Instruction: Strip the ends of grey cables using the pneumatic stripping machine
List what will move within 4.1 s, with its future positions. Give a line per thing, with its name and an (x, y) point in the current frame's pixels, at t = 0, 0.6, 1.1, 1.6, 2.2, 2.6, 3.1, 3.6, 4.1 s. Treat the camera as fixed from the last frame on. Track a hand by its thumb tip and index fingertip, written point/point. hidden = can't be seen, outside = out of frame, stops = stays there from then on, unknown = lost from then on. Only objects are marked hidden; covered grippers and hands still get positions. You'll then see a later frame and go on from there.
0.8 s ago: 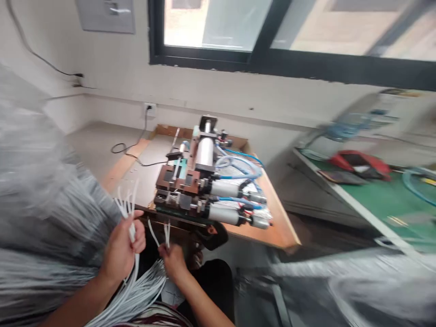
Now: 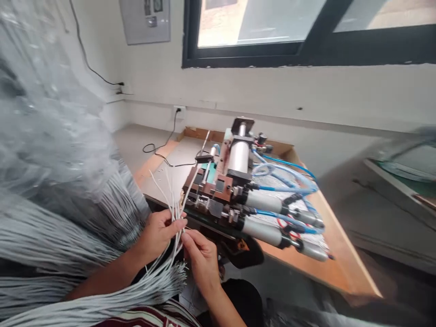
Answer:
bunch of grey cables: (176, 232) (162, 228) (164, 229) (165, 231) (172, 234) (169, 226) (172, 221) (177, 211) (179, 212)
single grey cable: hidden (197, 223) (190, 233) (189, 233) (194, 218) (194, 215) (202, 228) (219, 212) (217, 208)
left hand: (185, 219)/(186, 218) (171, 209)/(173, 211) (170, 209)/(171, 211) (172, 212)/(171, 215) (183, 223)/(182, 228) (179, 211)/(177, 213) (184, 197)/(183, 198) (183, 180)/(186, 188) (186, 182)/(188, 186)
right hand: (183, 234)/(175, 234) (196, 222)/(191, 228) (184, 252)/(183, 264) (183, 248)/(182, 261) (191, 219)/(185, 220) (192, 215)/(185, 217) (183, 227)/(178, 226) (198, 209)/(195, 211) (195, 207)/(192, 211)

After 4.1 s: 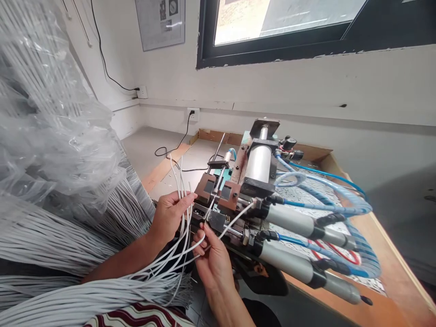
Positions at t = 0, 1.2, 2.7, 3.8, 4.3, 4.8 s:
bunch of grey cables: (185, 227) (189, 246) (197, 254) (203, 267) (204, 268) (202, 265)
single grey cable: (229, 226) (235, 243) (235, 250) (235, 253) (239, 256) (230, 244)
left hand: (194, 196)/(197, 199) (200, 232)/(194, 215) (188, 233)/(189, 248) (197, 278)/(184, 287) (197, 285)/(182, 292) (197, 284)/(184, 292)
right hand: (204, 223)/(201, 226) (201, 228)/(194, 229) (203, 236)/(199, 237) (206, 239)/(202, 240) (207, 242)/(201, 241) (203, 234)/(198, 235)

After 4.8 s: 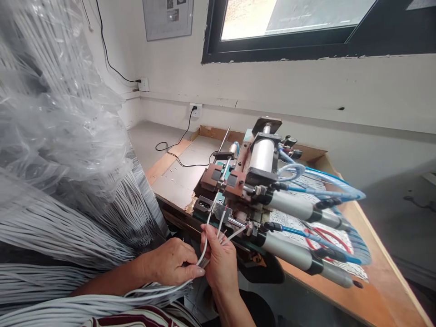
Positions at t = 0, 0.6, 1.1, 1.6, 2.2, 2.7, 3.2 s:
bunch of grey cables: (208, 254) (191, 283) (213, 254) (212, 243) (188, 279) (190, 268) (208, 238)
single grey cable: (235, 234) (211, 268) (242, 249) (233, 234) (208, 261) (224, 269) (236, 230)
left hand: (203, 272)/(189, 280) (186, 220)/(189, 223) (180, 203)/(180, 210) (185, 206)/(185, 213) (197, 246)/(198, 250) (186, 214)/(186, 221) (190, 205)/(191, 209)
right hand: (209, 225)/(203, 226) (188, 268)/(183, 276) (212, 238)/(206, 238) (209, 224)/(203, 229) (188, 264)/(182, 270) (190, 263)/(187, 273) (212, 220)/(206, 223)

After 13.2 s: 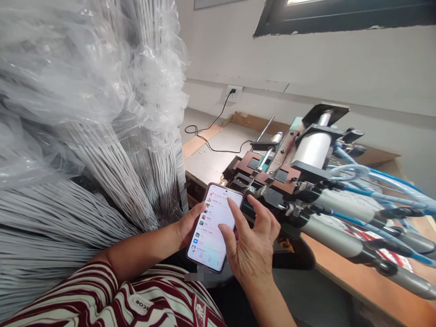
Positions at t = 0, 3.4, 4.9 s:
smartphone: (215, 227) (271, 219) (381, 259)
left hand: (204, 204)/(231, 214) (238, 170)/(315, 207) (391, 221)/outside
right hand: (221, 224)/(228, 201) (274, 270)/(244, 254) (385, 313)/(344, 277)

